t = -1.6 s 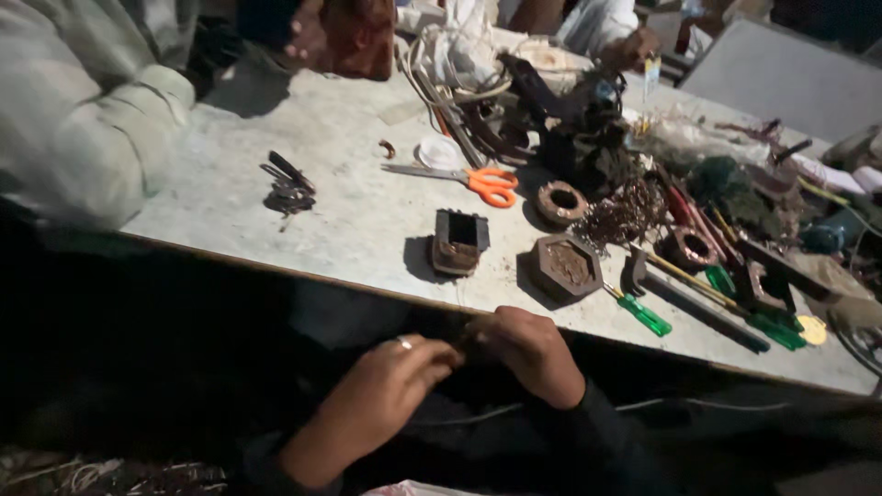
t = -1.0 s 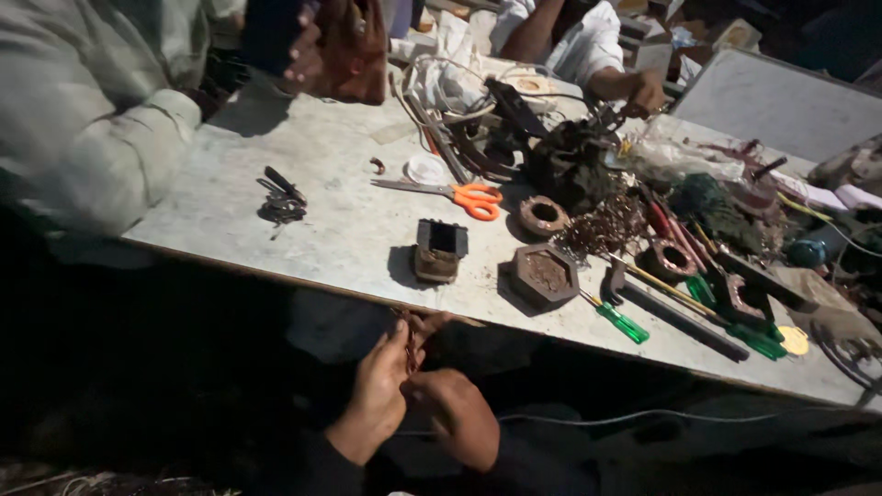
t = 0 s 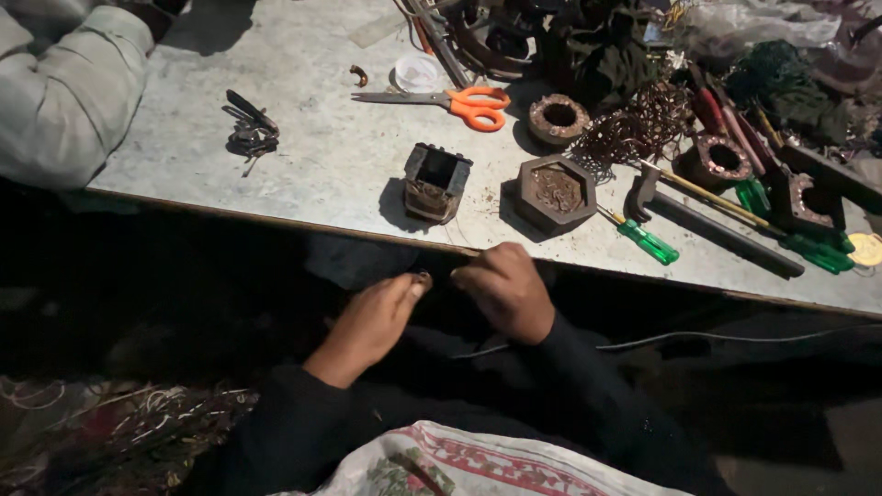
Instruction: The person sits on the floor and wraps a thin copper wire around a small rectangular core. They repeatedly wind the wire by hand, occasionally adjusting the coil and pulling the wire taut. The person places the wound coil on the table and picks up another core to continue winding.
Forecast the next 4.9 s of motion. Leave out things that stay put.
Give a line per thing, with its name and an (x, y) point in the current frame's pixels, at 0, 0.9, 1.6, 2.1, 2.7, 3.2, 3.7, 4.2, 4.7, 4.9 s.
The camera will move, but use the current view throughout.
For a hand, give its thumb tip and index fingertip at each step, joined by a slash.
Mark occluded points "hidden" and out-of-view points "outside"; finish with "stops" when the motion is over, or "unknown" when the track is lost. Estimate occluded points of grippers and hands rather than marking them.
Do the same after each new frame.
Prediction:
rectangular bobbin core with copper winding: (436, 183) (436, 183) (436, 183) (436, 183) (436, 183) (436, 183) (436, 183) (436, 183) (459, 214) (457, 268)
small bundle of thin copper wire: (423, 280) (403, 252) (400, 266) (431, 282) (443, 290) (463, 303) (469, 317) (503, 314) (606, 286) (658, 285)
left hand: (419, 288)/(422, 282) (400, 263)/(407, 250) (393, 256)/(395, 245) (425, 271)/(433, 268) (431, 305)/(447, 294) (449, 316)/(466, 312) (462, 327)/(467, 327) (471, 248)/(458, 217) (481, 229)/(458, 221) (445, 230)/(466, 235)
right hand: (466, 287)/(460, 274) (441, 299)/(440, 288) (426, 327)/(415, 286) (475, 299)/(468, 285) (466, 319)/(451, 298) (479, 299)/(468, 264) (472, 319)/(457, 306) (519, 291)/(509, 279) (617, 295)/(611, 285) (659, 296)/(661, 282)

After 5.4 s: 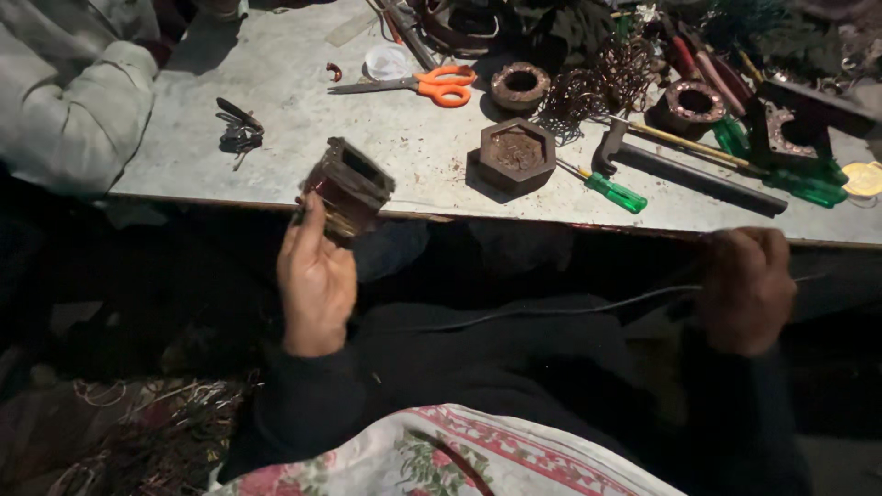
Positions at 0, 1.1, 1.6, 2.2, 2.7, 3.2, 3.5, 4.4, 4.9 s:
rectangular bobbin core with copper winding: (346, 190) (377, 234) (359, 224) (405, 344) (433, 358) (353, 301) (420, 343) (383, 343) (348, 323)
left hand: (310, 204)/(330, 186) (356, 220)/(363, 206) (340, 218)/(343, 202) (366, 318)/(392, 320) (428, 342)/(439, 345) (365, 317)/(374, 306) (410, 332)/(418, 336) (364, 326)/(381, 323) (341, 313)/(356, 307)
right hand: (712, 243)/(709, 239) (527, 124)/(517, 96) (503, 180)/(501, 156) (444, 338)/(434, 301) (457, 336)/(445, 316) (547, 263)/(537, 254) (566, 158)/(553, 152) (413, 349)/(399, 324) (442, 341)/(426, 327)

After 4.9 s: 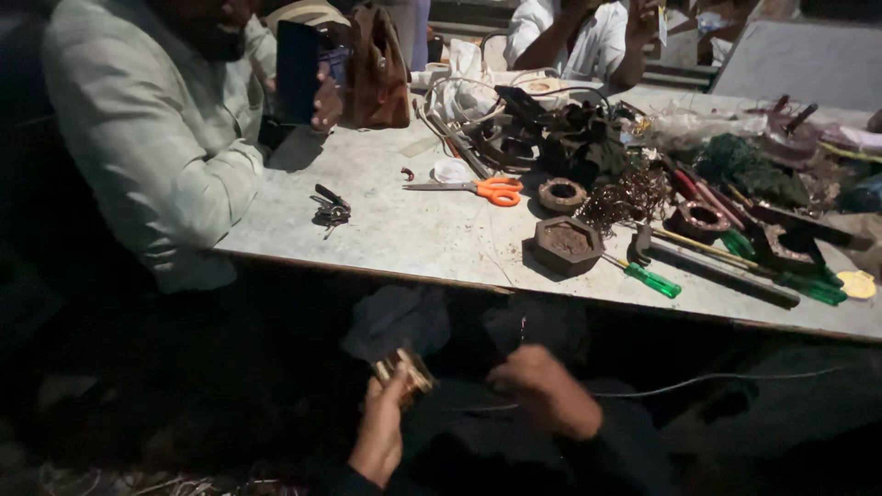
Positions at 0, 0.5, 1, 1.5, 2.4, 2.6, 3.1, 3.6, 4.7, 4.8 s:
rectangular bobbin core with copper winding: (404, 376) (400, 359) (441, 379) (442, 401) (428, 372) (396, 358) (433, 383) (418, 402) (440, 361) (439, 364)
left hand: (403, 364)/(412, 361) (365, 365)/(389, 357) (411, 370)/(429, 367) (431, 385)/(444, 377) (394, 357)/(416, 354) (390, 353)/(400, 352) (405, 365)/(430, 367) (388, 388)/(411, 387) (437, 368)/(440, 356) (445, 372)/(441, 355)
right hand: (510, 384)/(497, 369) (580, 321)/(582, 279) (458, 417)/(469, 358) (585, 345)/(578, 324) (480, 423)/(462, 391) (532, 424)/(507, 405) (576, 369)/(566, 334) (478, 451)/(465, 420) (504, 425)/(493, 405) (546, 412)/(527, 397)

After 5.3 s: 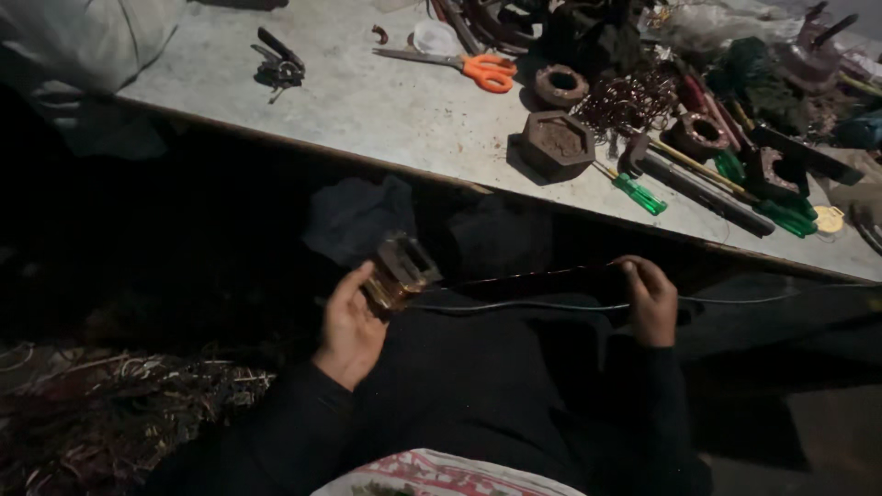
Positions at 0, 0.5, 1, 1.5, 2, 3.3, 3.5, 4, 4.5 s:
rectangular bobbin core with copper winding: (400, 273) (428, 291) (417, 290) (445, 306) (395, 271) (404, 301) (413, 309) (417, 311) (423, 331)
left hand: (366, 274)/(389, 269) (422, 293)/(440, 278) (426, 302)/(428, 286) (401, 288)/(429, 285) (369, 262)/(399, 254) (393, 287)/(406, 294) (404, 295)/(416, 303) (404, 299)/(418, 304) (415, 311)/(432, 317)
right hand: (623, 266)/(616, 262) (514, 322)/(544, 262) (529, 338)/(512, 310) (614, 269)/(608, 261) (571, 304)/(592, 249) (541, 319)/(556, 263) (480, 337)/(528, 279) (449, 363)/(453, 316) (468, 371)/(473, 313)

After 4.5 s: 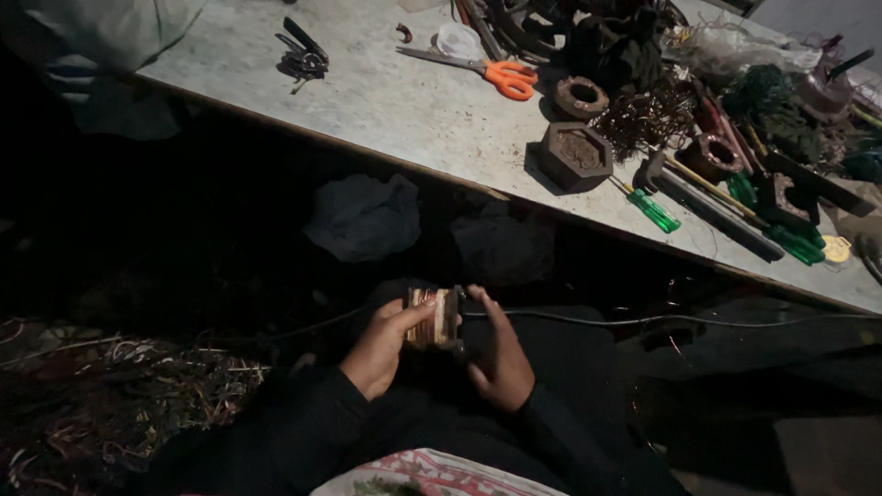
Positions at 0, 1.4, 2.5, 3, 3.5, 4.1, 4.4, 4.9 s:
rectangular bobbin core with copper winding: (433, 318) (426, 313) (435, 337) (439, 331) (434, 322) (429, 365) (412, 295) (454, 359)
left hand: (426, 299)/(442, 305) (414, 292)/(442, 296) (418, 302)/(438, 315) (420, 298)/(455, 309) (403, 291)/(442, 293) (430, 354)/(444, 349) (383, 293)/(413, 279) (456, 339)/(469, 346)
right hand: (472, 361)/(481, 305) (479, 347)/(504, 290) (608, 314)/(606, 284) (478, 366)/(493, 297) (464, 366)/(464, 332) (584, 284)/(577, 278) (664, 275)/(655, 268) (711, 354)/(759, 331)

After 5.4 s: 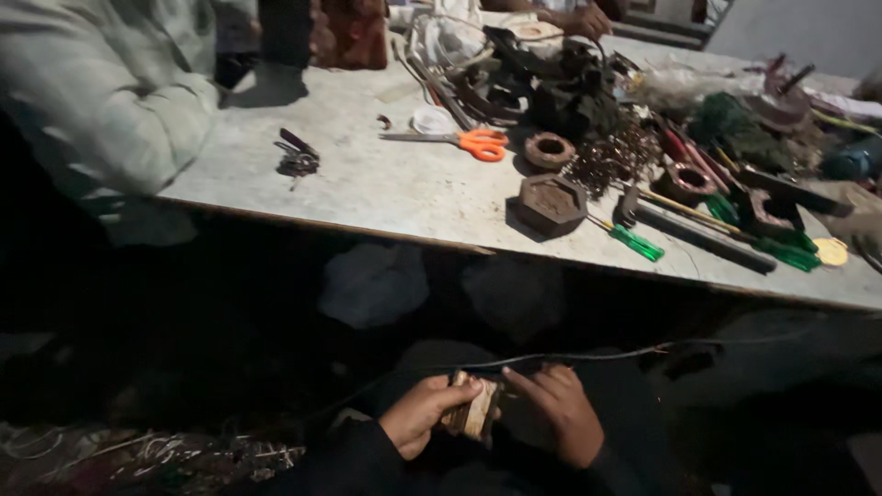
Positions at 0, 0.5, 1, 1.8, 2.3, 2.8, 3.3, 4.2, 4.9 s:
rectangular bobbin core with copper winding: (473, 406) (422, 382) (379, 359) (455, 389) (447, 430) (405, 352) (453, 405) (428, 386) (442, 403)
left hand: (476, 383)/(492, 394) (386, 355)/(412, 353) (349, 340)/(375, 334) (451, 359)/(474, 375) (434, 375)/(457, 400) (394, 342)/(410, 349) (441, 365)/(469, 393) (394, 361)/(419, 366) (412, 371)/(441, 378)
right hand: (517, 412)/(509, 366) (518, 377)/(496, 365) (586, 437)/(556, 431) (606, 378)/(611, 337) (551, 363)/(534, 334) (665, 347)/(661, 326) (551, 396)/(539, 354) (677, 402)/(654, 370) (600, 351)/(593, 301)

